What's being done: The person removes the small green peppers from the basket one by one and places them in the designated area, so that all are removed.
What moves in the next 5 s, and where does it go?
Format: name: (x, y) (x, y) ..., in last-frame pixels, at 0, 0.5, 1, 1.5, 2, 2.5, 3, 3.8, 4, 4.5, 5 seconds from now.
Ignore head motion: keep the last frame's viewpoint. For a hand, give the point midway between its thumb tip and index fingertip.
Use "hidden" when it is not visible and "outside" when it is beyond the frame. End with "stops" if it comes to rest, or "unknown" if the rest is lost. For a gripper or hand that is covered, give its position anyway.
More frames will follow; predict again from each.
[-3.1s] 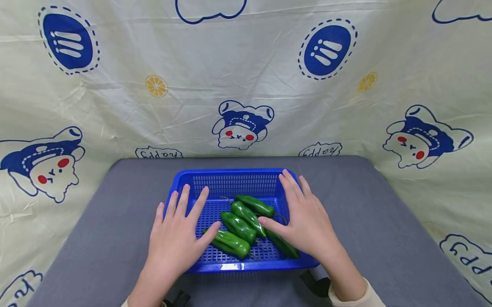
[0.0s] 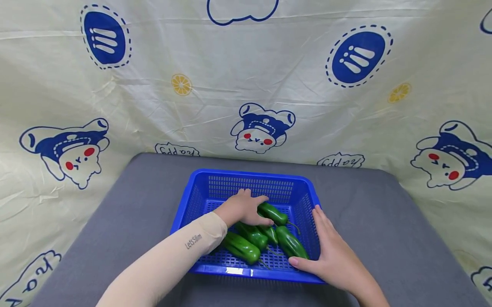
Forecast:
small green pepper: (271, 212) (274, 213) (277, 212) (276, 212) (269, 206) (263, 199) (228, 191) (152, 197) (144, 205) (146, 216) (150, 224)
left hand: (279, 208) (286, 207) (291, 206) (292, 210) (286, 216) (282, 207) (250, 195) (177, 196) (169, 203) (169, 216) (171, 225)

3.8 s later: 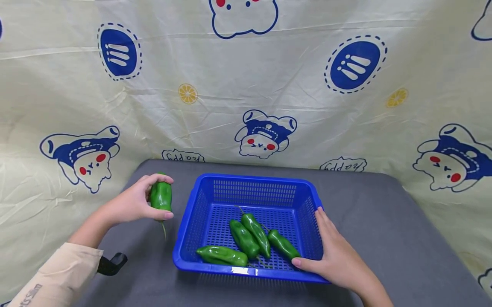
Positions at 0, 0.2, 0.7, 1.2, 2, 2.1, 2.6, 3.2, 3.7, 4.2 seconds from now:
small green pepper: (161, 197) (153, 206) (154, 217) (158, 225) (165, 222) stops
left hand: (183, 198) (176, 205) (175, 218) (177, 227) (187, 196) (195, 192) (249, 190) (290, 212) (301, 230) (300, 245)

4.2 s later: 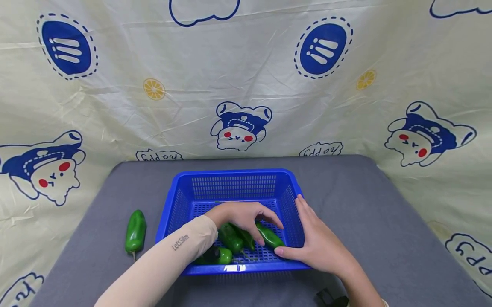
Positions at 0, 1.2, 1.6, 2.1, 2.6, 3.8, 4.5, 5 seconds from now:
slender green pepper: (270, 236) (269, 239) (268, 228) (245, 197) (192, 184) (145, 194) (152, 203) (157, 212)
left hand: (282, 235) (278, 241) (273, 226) (250, 198) (201, 187) (157, 191) (171, 201) (178, 210)

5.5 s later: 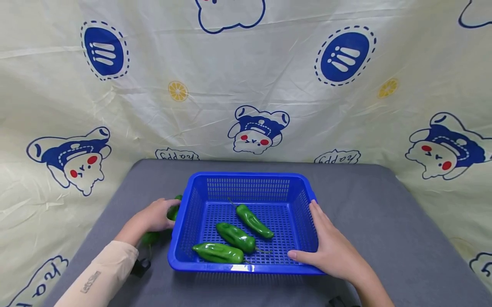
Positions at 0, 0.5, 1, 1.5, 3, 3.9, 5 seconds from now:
slender green pepper: (174, 211) (180, 202) hidden hidden hidden hidden hidden
creased green pepper: (254, 222) (254, 222) (254, 222) (254, 222) (271, 216) (275, 216) (282, 217)
left hand: (192, 213) (178, 184) (215, 175) (248, 185) (277, 212) (283, 213) (296, 214)

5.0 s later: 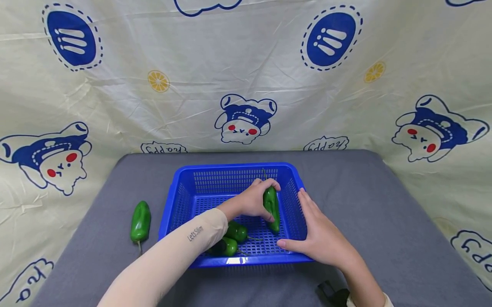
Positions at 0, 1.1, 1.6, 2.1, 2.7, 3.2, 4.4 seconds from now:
creased green pepper: (271, 208) (174, 177) (142, 186) (151, 215) (152, 215) (147, 215) (147, 215)
left hand: (285, 204) (191, 171) (162, 182) (171, 208) (172, 207) (182, 172) (243, 223)

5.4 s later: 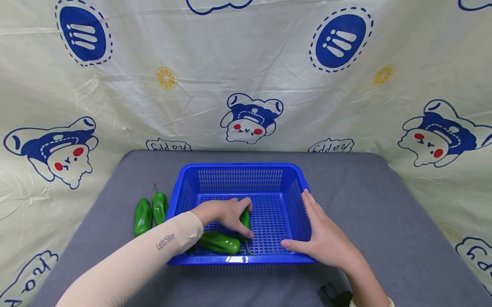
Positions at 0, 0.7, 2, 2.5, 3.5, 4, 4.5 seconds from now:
plump green pepper: (244, 223) (249, 199) (155, 184) (163, 208) (161, 211) (166, 199) (166, 199)
left hand: (261, 222) (262, 203) (172, 185) (183, 210) (177, 213) (183, 184) (222, 215)

